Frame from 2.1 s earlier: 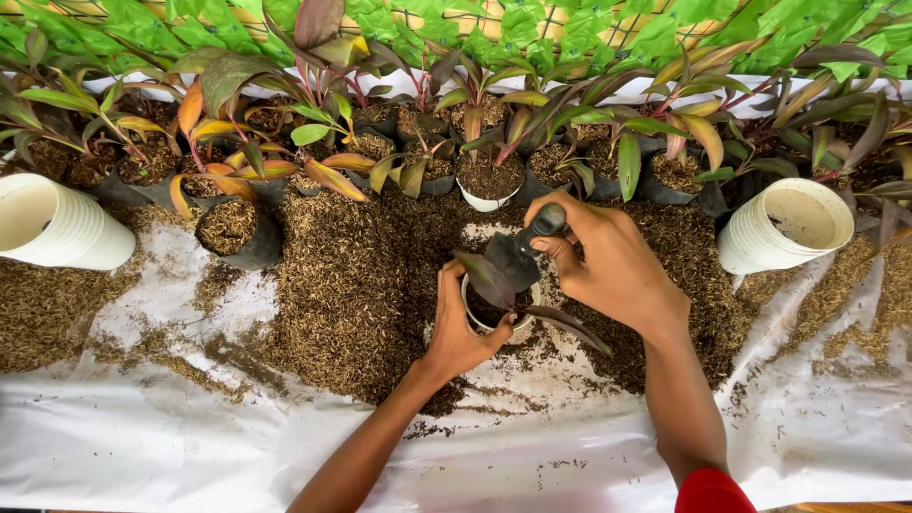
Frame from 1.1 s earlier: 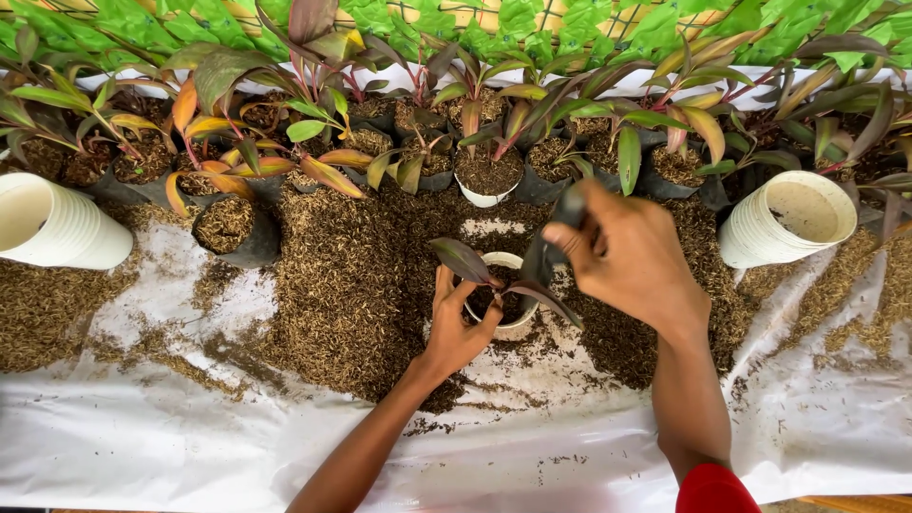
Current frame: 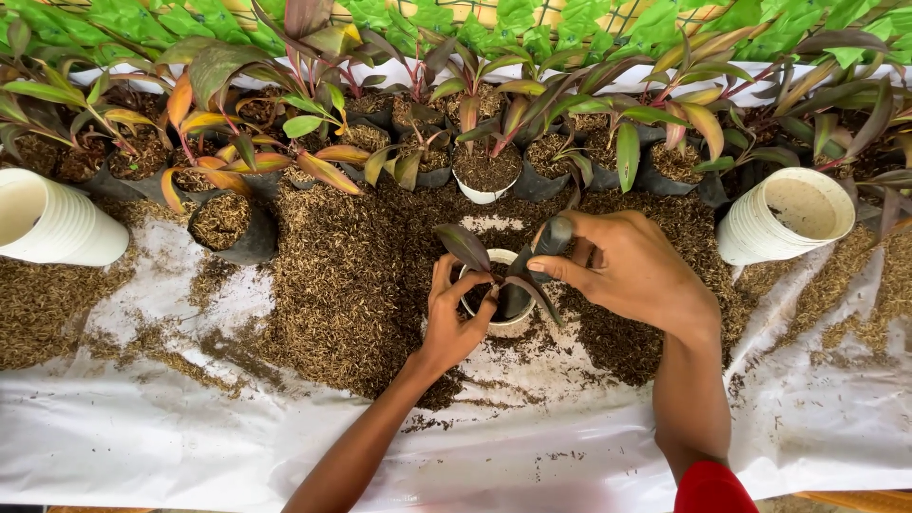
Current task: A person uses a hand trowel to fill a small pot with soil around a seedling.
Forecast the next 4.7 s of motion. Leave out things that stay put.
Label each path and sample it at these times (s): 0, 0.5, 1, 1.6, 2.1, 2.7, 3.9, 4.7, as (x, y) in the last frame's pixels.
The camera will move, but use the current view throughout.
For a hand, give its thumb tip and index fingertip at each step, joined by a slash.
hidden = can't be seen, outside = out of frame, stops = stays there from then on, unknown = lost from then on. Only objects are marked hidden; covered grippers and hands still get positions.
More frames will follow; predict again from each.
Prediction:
black hand trowel: (536, 259) (552, 243) (529, 250) (540, 250) (537, 247) (539, 253) stops
left hand: (491, 298)/(494, 287) (492, 294)/(494, 285) (494, 293)/(495, 284) (493, 296)/(493, 285) (492, 295)/(492, 284) (495, 296)/(494, 286) (511, 327)/(486, 262) (520, 327)/(498, 269)
right hand: (546, 262)/(542, 247) (578, 239)/(560, 222) (557, 249)/(527, 235) (553, 249)/(542, 237) (534, 248)/(534, 228) (533, 253)/(543, 240) (539, 255)/(545, 248) (540, 259)/(553, 252)

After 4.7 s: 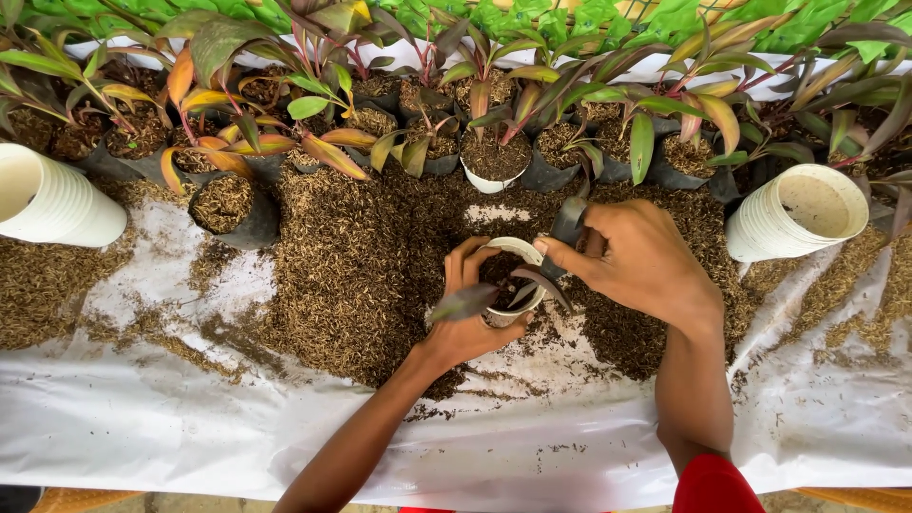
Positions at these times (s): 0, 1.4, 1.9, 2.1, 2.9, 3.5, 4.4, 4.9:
black hand trowel: (556, 249) (562, 263) (553, 265) (572, 255) (548, 255) (554, 252) (653, 159) (606, 190)
left hand: (528, 321)/(508, 261) (531, 322)/(499, 250) (530, 315)/(490, 256) (531, 314)/(489, 257) (522, 311)/(493, 247) (519, 313)/(491, 245) (524, 304)/(480, 235) (526, 303)/(487, 243)
right hand: (553, 252)/(566, 244) (567, 259)/(560, 229) (570, 272)/(558, 247) (576, 245)/(573, 222) (562, 253)/(560, 245) (561, 249)/(559, 227) (650, 150)/(663, 147) (625, 203)/(620, 178)

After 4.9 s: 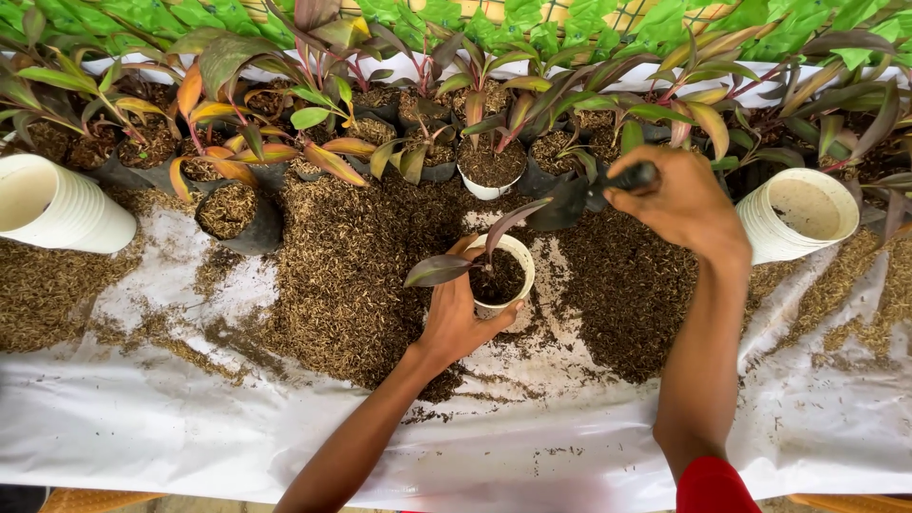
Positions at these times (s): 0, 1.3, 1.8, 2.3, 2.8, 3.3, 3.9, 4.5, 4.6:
black hand trowel: (593, 192) (493, 219) (498, 218) (551, 208) (570, 210) stops
right hand: (611, 204)/(607, 180) (517, 230)/(492, 216) (540, 232)/(501, 211) (597, 215)/(569, 194) (609, 219)/(587, 195) stops

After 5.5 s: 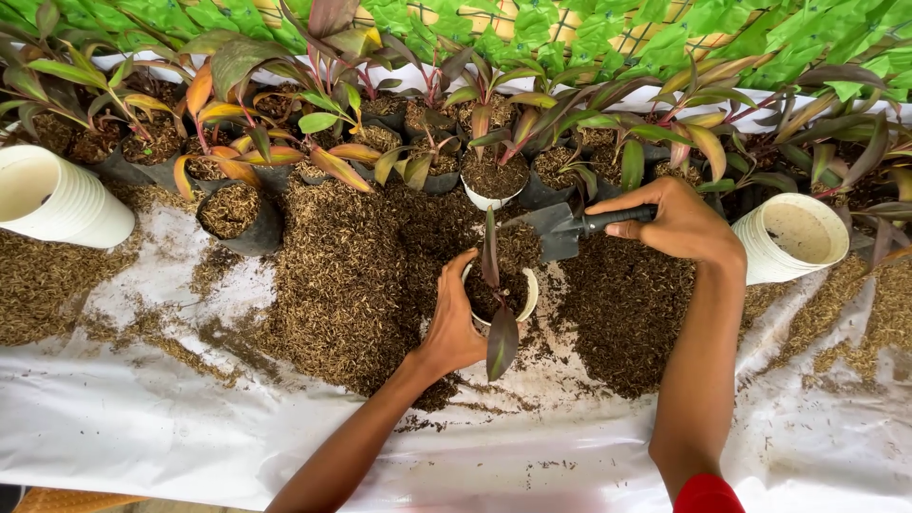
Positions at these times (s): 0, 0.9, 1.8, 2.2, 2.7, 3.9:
black hand trowel: (573, 227) (571, 232) (556, 240) (559, 242) (553, 249) (546, 252)
left hand: (518, 338)/(474, 256) (514, 326)/(477, 257) (480, 261)/(503, 252) (484, 255)/(503, 247) (478, 254)/(504, 252) (479, 261)/(505, 261)
right hand: (611, 235)/(591, 212) (621, 241)/(592, 214) (545, 195)/(549, 233) (549, 190)/(549, 239) (536, 200)/(543, 250) (515, 231)/(546, 263)

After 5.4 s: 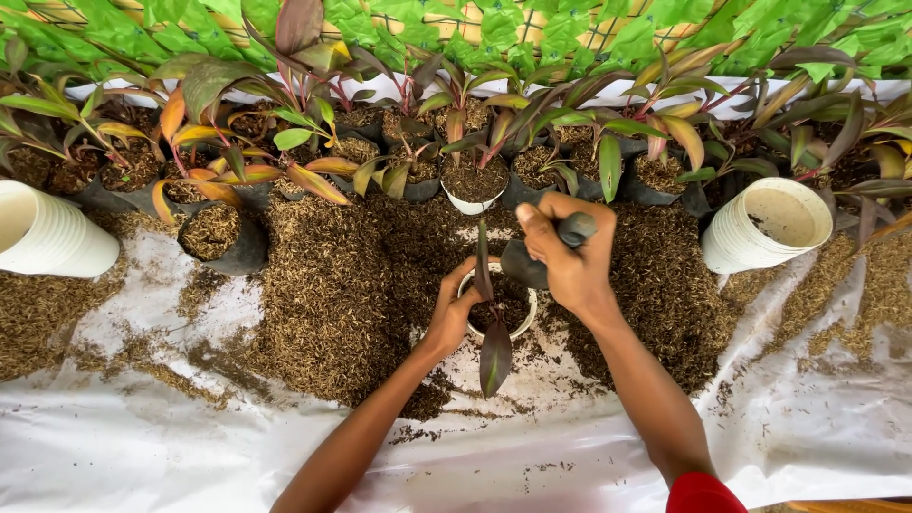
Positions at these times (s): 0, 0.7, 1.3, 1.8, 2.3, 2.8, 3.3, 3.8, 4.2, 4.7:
black hand trowel: (543, 251) (517, 253) (507, 257) (505, 265) (509, 264) (516, 265) (520, 268) (518, 272) (525, 268) (525, 258)
left hand: (483, 296)/(499, 265) (492, 279)/(503, 264) stops
right hand: (526, 210)/(534, 249) (493, 214)/(513, 258) (476, 223)/(503, 260) (474, 235)/(508, 269) (478, 232)/(509, 269) (494, 233)/(513, 271) (496, 233)/(519, 276) (496, 239)/(511, 277) (499, 230)/(517, 270) (506, 222)/(518, 258)

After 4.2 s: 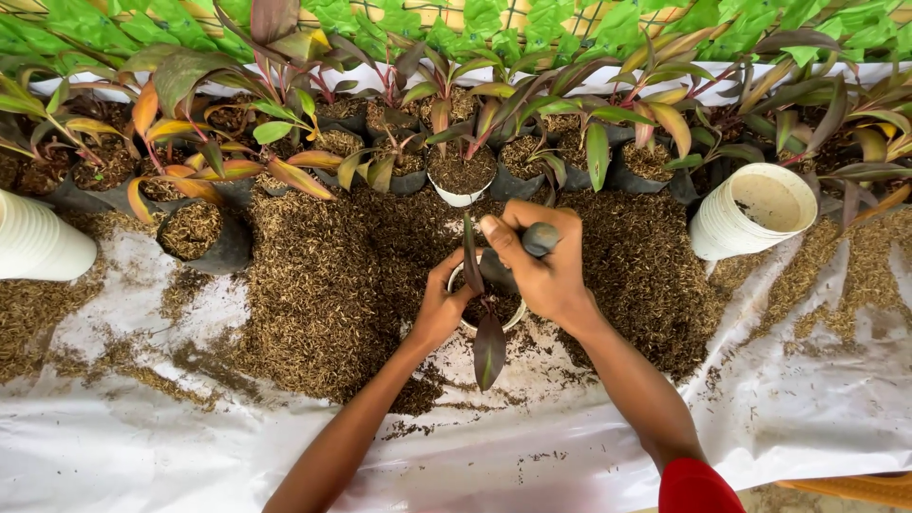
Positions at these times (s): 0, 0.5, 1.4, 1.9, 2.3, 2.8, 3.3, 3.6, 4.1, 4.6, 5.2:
black hand trowel: (514, 258) (515, 248) (497, 248) (484, 259) (488, 265) (493, 264) (496, 264) (491, 264) (506, 254) (519, 260) (553, 215)
left hand: (484, 274)/(493, 252) (484, 277)/(493, 256) (488, 277)/(493, 260) (443, 236)/(462, 240) (448, 248)/(462, 245) (445, 251)/(471, 244) (444, 251)/(471, 243) (450, 247)/(475, 244) (458, 255)/(488, 238) (472, 288)/(498, 257) (490, 316)/(500, 268)
right hand: (488, 220)/(507, 261) (495, 212)/(508, 248) (478, 212)/(489, 245) (462, 226)/(493, 261) (470, 236)/(501, 266) (473, 236)/(496, 267) (478, 236)/(501, 268) (471, 239)/(502, 268) (482, 225)/(512, 260) (490, 221)/(507, 259) (555, 158)/(551, 180)

